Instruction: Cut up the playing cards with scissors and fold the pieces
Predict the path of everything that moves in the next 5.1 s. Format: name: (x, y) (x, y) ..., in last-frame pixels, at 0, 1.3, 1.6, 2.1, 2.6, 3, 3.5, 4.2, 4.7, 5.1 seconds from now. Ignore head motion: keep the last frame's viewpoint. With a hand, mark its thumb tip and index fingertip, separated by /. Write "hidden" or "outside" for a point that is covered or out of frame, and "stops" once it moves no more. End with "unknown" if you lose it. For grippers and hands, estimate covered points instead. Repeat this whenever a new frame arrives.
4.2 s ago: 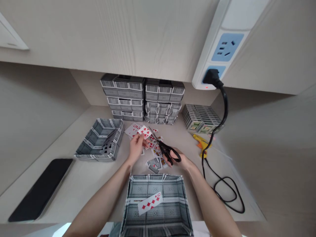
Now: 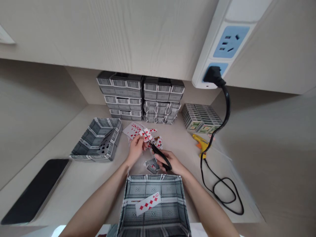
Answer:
black-handled scissors: (158, 152) (170, 139) (170, 139) (168, 138) (167, 136) (165, 138) stops
red-diamond playing card with grey back: hidden hidden hidden hidden hidden hidden (147, 138) (157, 147) stops
pile of cut card scraps: (153, 165) (156, 162) (156, 154) (155, 154) (153, 159) stops
left hand: (145, 137)/(145, 143) (156, 171)/(162, 149) (154, 149)/(158, 142) (153, 148)/(158, 141) (149, 148)/(151, 138) (150, 146)/(150, 134) (150, 142)/(148, 131) (158, 150)/(160, 141) (157, 147)/(157, 143) (157, 146)/(158, 144)
right hand: (156, 156)/(153, 155) (169, 144)/(169, 139) (169, 144)/(169, 139) (168, 144)/(168, 139) (169, 146)/(170, 137) (169, 145)/(168, 138) (162, 149)/(163, 137) (154, 155)/(157, 143) (158, 149)/(156, 146) (159, 149)/(161, 150)

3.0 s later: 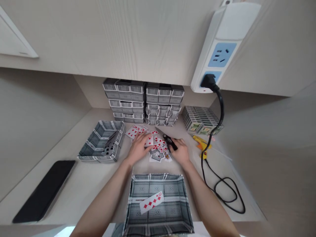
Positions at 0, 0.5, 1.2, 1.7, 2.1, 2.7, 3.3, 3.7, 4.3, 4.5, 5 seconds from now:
red-diamond playing card with grey back: hidden (150, 139) (159, 147) (159, 148) (160, 149) (160, 150) (160, 150) (160, 151) stops
left hand: (153, 147)/(152, 135) (153, 143)/(150, 132) (161, 151)/(162, 142) (159, 148)/(159, 144) (159, 147)/(160, 145) (159, 149)/(159, 148) (159, 149)/(158, 148) (159, 149)/(158, 149) stops
right hand: (171, 146)/(170, 139) (165, 150)/(165, 138) (156, 155)/(159, 144) (160, 150)/(158, 147) (161, 150)/(163, 151) (161, 151)/(162, 151) (162, 151)/(161, 150) (162, 150)/(161, 150) (163, 147)/(161, 150) (164, 147)/(162, 150) (163, 147)/(164, 154)

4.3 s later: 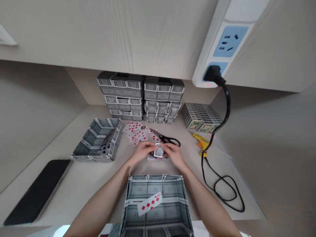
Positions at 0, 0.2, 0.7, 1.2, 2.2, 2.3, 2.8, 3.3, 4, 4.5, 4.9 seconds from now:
right hand: (162, 146)/(160, 149) (162, 145)/(161, 149) (162, 145)/(163, 153) (162, 146)/(163, 155) (159, 148)/(157, 155) (159, 148)/(157, 155) (160, 150)/(160, 159) (158, 150)/(161, 158) (158, 149)/(161, 156) (155, 156)/(156, 147) (163, 151)/(160, 152)

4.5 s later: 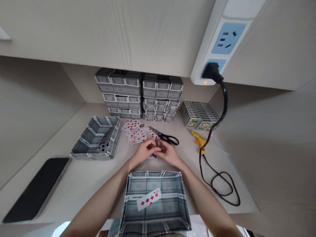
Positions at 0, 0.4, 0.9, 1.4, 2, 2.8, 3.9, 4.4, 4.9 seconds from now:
black-handled scissors: (164, 137) (164, 137) (166, 141) (165, 139) (169, 138) (162, 145) stops
red-diamond playing card with grey back: (157, 144) (157, 144) (156, 138) (154, 135) (148, 128) (144, 128) (150, 131) stops
left hand: (159, 149)/(155, 149) (153, 142)/(153, 143) (152, 138)/(150, 142) (149, 136)/(147, 138) (144, 133)/(142, 134) (143, 133)/(140, 134) (149, 135)/(147, 136) stops
right hand: (154, 154)/(155, 145) (161, 148)/(158, 149) (167, 141)/(168, 141) (169, 145)/(169, 138) (177, 144)/(171, 136) (166, 153)/(160, 151) (169, 152)/(159, 151) (170, 152)/(159, 150) (170, 152)/(161, 153)

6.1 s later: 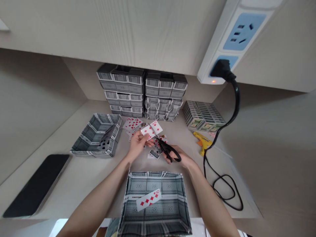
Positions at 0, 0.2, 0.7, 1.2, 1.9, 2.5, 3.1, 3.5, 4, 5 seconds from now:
black-handled scissors: (165, 145) (165, 146) (164, 146) (164, 146) (164, 146) (163, 146) (163, 146) (164, 140) (164, 142) (164, 139)
red-diamond playing card with grey back: (152, 130) (152, 130) (151, 130) (151, 130) (151, 130) (151, 130) (146, 132) (150, 133) (157, 139) (157, 145)
left hand: (150, 135)/(148, 135) (150, 134)/(147, 135) (150, 135)/(147, 135) (150, 135)/(147, 135) (150, 135)/(147, 135) (150, 135)/(147, 135) (149, 135)/(147, 135) (149, 135)/(149, 137) (157, 142)/(155, 146) (158, 152)/(157, 140)
right hand: (171, 153)/(164, 155) (170, 154)/(165, 155) (167, 155)/(163, 152) (167, 154)/(163, 152) (167, 153)/(162, 152) (164, 153)/(162, 153) (161, 152)/(161, 153) (168, 147)/(167, 138) (160, 150)/(165, 134) (160, 152)/(158, 141)

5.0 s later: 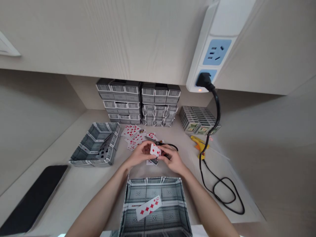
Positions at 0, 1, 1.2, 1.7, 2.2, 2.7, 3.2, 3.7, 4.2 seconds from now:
red-diamond playing card with grey back: (156, 150) (156, 150) (156, 150) (155, 151) (156, 153) (157, 154) (158, 157) (158, 157) (159, 159)
left hand: (156, 157)/(155, 146) (157, 151)/(156, 149) (157, 151)/(156, 150) (157, 152)/(155, 154) (158, 153)/(154, 157) (157, 153)/(154, 157) (159, 156)/(156, 161) (158, 155)/(153, 162) (158, 157)/(155, 166)
right hand: (159, 158)/(156, 147) (159, 153)/(159, 150) (159, 152)/(159, 151) (159, 153)/(158, 152) (159, 154)/(157, 154) (159, 154)/(159, 155) (155, 161)/(159, 165) stops

